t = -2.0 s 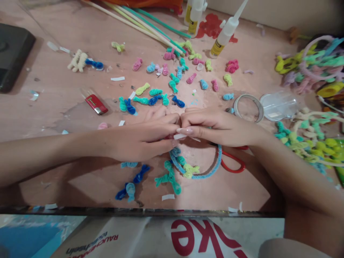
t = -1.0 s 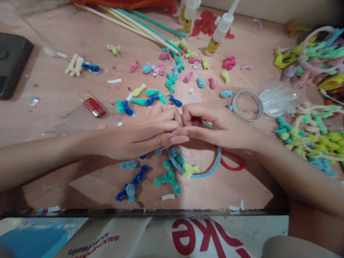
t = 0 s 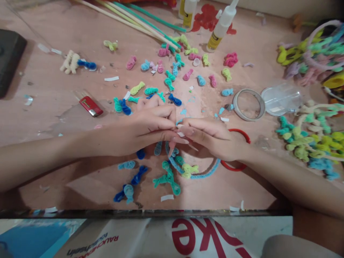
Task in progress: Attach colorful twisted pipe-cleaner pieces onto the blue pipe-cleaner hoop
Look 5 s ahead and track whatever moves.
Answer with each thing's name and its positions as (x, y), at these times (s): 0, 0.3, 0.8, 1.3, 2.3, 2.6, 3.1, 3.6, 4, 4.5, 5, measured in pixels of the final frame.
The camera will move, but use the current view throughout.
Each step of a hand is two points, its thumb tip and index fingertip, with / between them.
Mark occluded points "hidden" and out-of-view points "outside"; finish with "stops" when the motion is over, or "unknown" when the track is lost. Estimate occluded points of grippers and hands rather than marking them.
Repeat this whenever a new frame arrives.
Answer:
strand of pink twisted pipe-cleaner pieces: (173, 144) (162, 128) (175, 133) (176, 133) (177, 134) (177, 134) (177, 134) stops
left hand: (177, 133)/(171, 149) (175, 130)/(167, 123) (170, 140)/(169, 147) (168, 147)/(172, 144) (168, 144)/(171, 141) (166, 143)/(172, 141) (166, 145)/(171, 143) (172, 145)/(171, 139) (172, 143)/(172, 140) (172, 145)/(171, 143) (169, 146)/(170, 144)
right hand: (179, 127)/(187, 148) (181, 126)/(192, 140) (180, 141)/(190, 149) (177, 146)/(187, 153) (176, 140)/(184, 146) (177, 143)/(180, 147) (177, 139)/(183, 148) (176, 140)/(192, 147) (177, 139)/(187, 147) (175, 141)/(183, 149) (176, 144)/(184, 148)

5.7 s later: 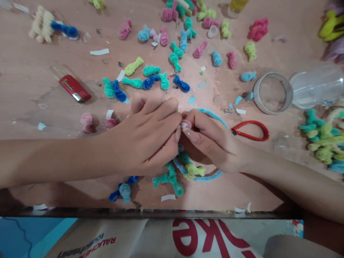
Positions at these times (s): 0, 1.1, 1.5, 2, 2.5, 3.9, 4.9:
left hand: (174, 134)/(173, 135) (177, 138)/(170, 125) (176, 142)/(167, 135) (179, 139)/(167, 138) (176, 144)/(166, 144) (174, 141)/(164, 147) (173, 137)/(160, 140)
right hand: (182, 137)/(189, 143) (181, 135)/(195, 143) (179, 138)/(197, 146) (181, 137)/(198, 148) (177, 143)/(201, 154) (181, 142)/(197, 150) (176, 138)/(199, 144)

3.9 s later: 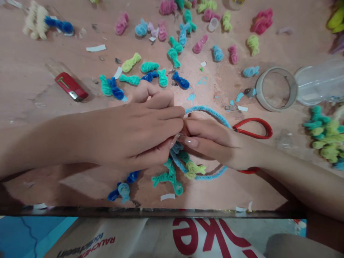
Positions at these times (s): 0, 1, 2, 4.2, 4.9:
blue pipe-cleaner hoop with dangling pieces: (202, 146) (202, 146) (202, 146) (202, 146) (192, 149)
left hand: (173, 139)/(163, 146) (172, 135)/(159, 139) (175, 133)/(162, 140) (78, 80)/(93, 83) unknown
right hand: (180, 141)/(196, 149) (174, 136)/(199, 143) (179, 133)/(195, 144) unknown

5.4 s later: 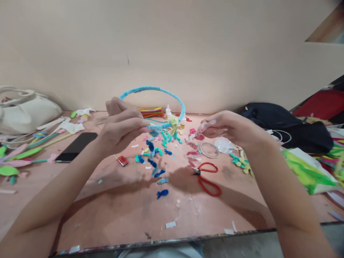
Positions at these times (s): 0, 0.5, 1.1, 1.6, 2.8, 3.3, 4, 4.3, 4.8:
blue pipe-cleaner hoop with dangling pieces: (153, 110) (147, 110) (144, 119) (151, 141) (144, 130) (145, 126) (146, 120) (146, 120) (150, 119)
strand of pink twisted pipe-cleaner pieces: (196, 140) (182, 127) (180, 127) (167, 134) (188, 125) (175, 134) (175, 132) (178, 130) (179, 124)
left hand: (145, 128)/(148, 130) (134, 128)/(139, 131) (144, 120)/(136, 131) (163, 139)/(155, 134) (148, 123)/(133, 130) unknown
right hand: (203, 126)/(222, 128) (187, 116)/(202, 117) (188, 110)/(208, 112) (177, 114)/(199, 120) (196, 98)/(222, 105) (181, 122)/(196, 121) (182, 115)/(185, 122) (186, 113)/(196, 120) (185, 112)/(185, 119)

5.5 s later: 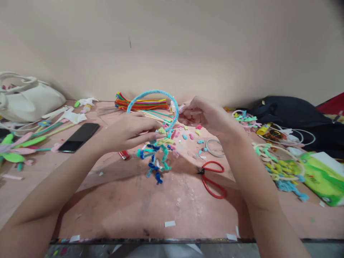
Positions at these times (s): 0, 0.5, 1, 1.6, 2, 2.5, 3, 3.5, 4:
blue pipe-cleaner hoop with dangling pieces: (153, 116) (153, 118) (151, 119) (149, 116) (151, 111) (161, 117) (165, 117) (161, 120) (156, 110)
strand of pink twisted pipe-cleaner pieces: (176, 129) (174, 133) (171, 133) (167, 124) (170, 128) (168, 131) (176, 126) (169, 127) (167, 121)
left hand: (161, 135)/(158, 136) (170, 129)/(149, 139) (165, 132)/(148, 140) (164, 130)/(147, 136) (157, 125)/(150, 130) (161, 121)/(156, 136) (160, 106)/(159, 124) (156, 97)/(155, 119) (152, 99)/(153, 117)
right hand: (179, 107)/(191, 117) (177, 111)/(186, 117) (172, 104)/(181, 117) (162, 93)/(169, 117) (174, 90)/(174, 115) (167, 97)/(174, 98) (180, 99)/(168, 100) (180, 105)/(164, 97) (174, 102)/(161, 101)

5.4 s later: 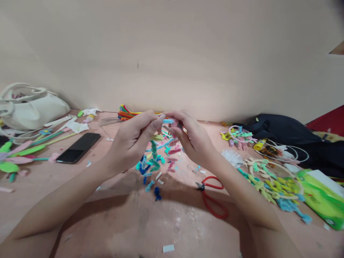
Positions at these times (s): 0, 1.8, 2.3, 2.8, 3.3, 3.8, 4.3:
blue pipe-cleaner hoop with dangling pieces: (167, 128) (167, 105) (164, 71) (171, 54) (173, 71) (169, 71) (163, 81)
strand of pink twisted pipe-cleaner pieces: (173, 146) (170, 137) (175, 123) (181, 100) (187, 108) (183, 104) (171, 116)
left hand: (163, 120)/(158, 136) (140, 101)/(150, 103) (151, 94)/(152, 85) (114, 27)/(143, 69) (151, 61)/(156, 73) (140, 57)/(153, 75) (141, 67)/(148, 81)

